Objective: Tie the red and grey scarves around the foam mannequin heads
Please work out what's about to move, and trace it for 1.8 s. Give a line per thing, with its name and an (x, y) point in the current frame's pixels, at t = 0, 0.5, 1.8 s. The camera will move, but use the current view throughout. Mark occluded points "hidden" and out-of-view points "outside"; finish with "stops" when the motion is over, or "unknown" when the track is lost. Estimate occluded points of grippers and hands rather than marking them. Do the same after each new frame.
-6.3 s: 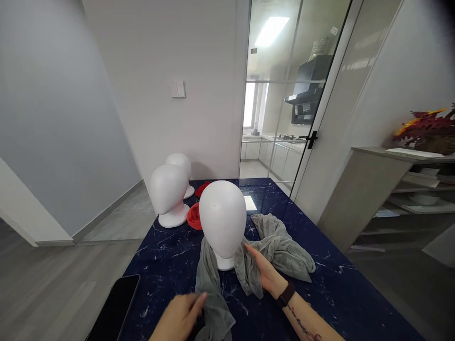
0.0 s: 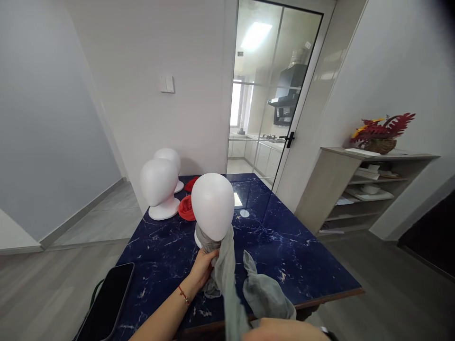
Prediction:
grey scarf: (227, 279) (182, 269) (277, 218)

